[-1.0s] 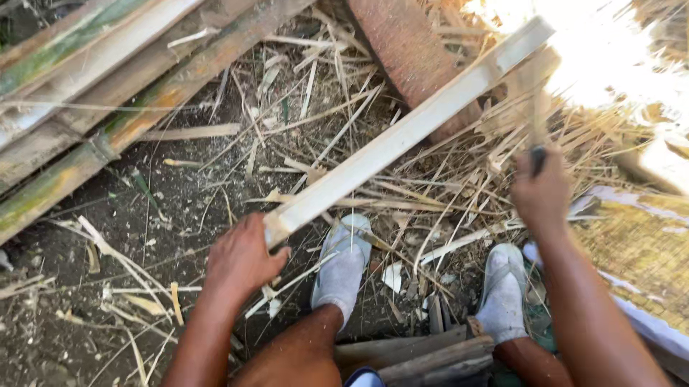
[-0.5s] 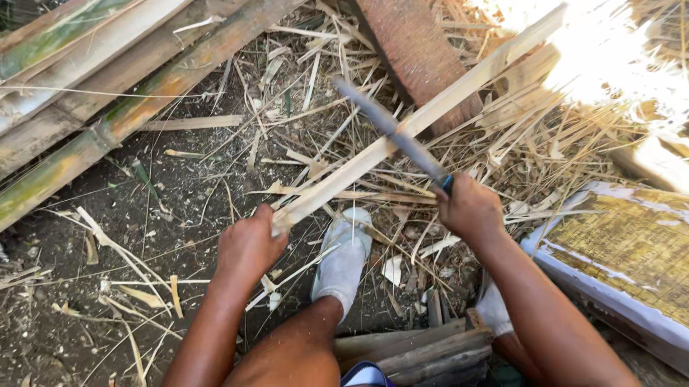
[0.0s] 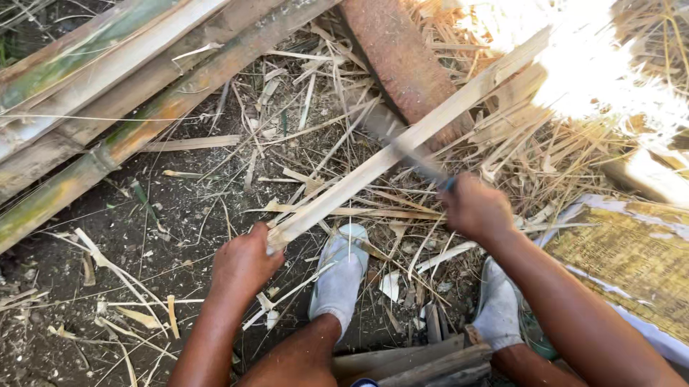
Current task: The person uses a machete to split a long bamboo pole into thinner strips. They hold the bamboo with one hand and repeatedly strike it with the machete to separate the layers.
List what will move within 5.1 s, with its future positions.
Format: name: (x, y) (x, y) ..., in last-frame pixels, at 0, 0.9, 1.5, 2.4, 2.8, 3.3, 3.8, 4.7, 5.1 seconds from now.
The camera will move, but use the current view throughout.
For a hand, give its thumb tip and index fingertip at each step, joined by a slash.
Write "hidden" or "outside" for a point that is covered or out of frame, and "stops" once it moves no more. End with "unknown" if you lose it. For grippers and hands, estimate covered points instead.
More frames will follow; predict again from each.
long pale bamboo strip: (403, 144) (411, 156) (414, 146) (359, 167) (374, 172) (355, 183) (338, 196) (315, 214) (310, 207)
machete: (404, 148) (378, 179) (511, 104) (515, 100) (425, 133) (370, 167) (386, 167) (416, 158) (416, 156)
left hand: (281, 252)/(263, 240) (281, 257)/(274, 253) (271, 262)/(260, 257) (321, 229)/(299, 201) (330, 221)/(314, 205) (301, 242)/(282, 219) (334, 221)/(312, 201) (275, 256)/(259, 244) (270, 248)/(251, 244)
right hand: (461, 180)/(476, 188) (435, 234)/(449, 232) (509, 161)/(513, 161) (521, 164)/(538, 168) (442, 206)/(457, 206) (444, 204)/(457, 200) (445, 198)/(457, 196) (458, 204)/(464, 198) (454, 181)/(470, 182)

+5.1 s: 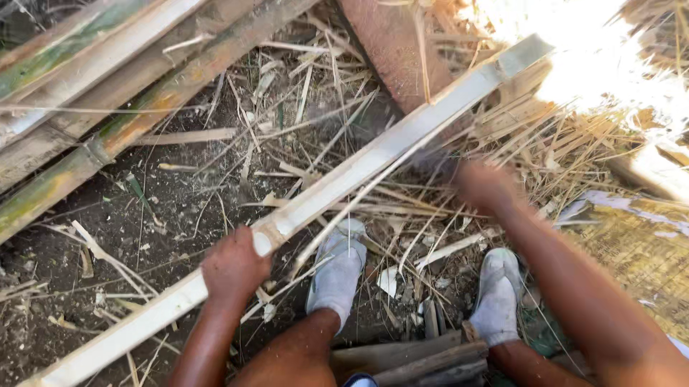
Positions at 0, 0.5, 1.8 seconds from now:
machete: (415, 154) (440, 104) (495, 97)
left hand: (267, 248)/(247, 244) (256, 256)/(241, 248) (207, 285)/(177, 269)
right hand: (453, 179)/(469, 180) (460, 171)/(475, 172) (515, 172)/(537, 162)

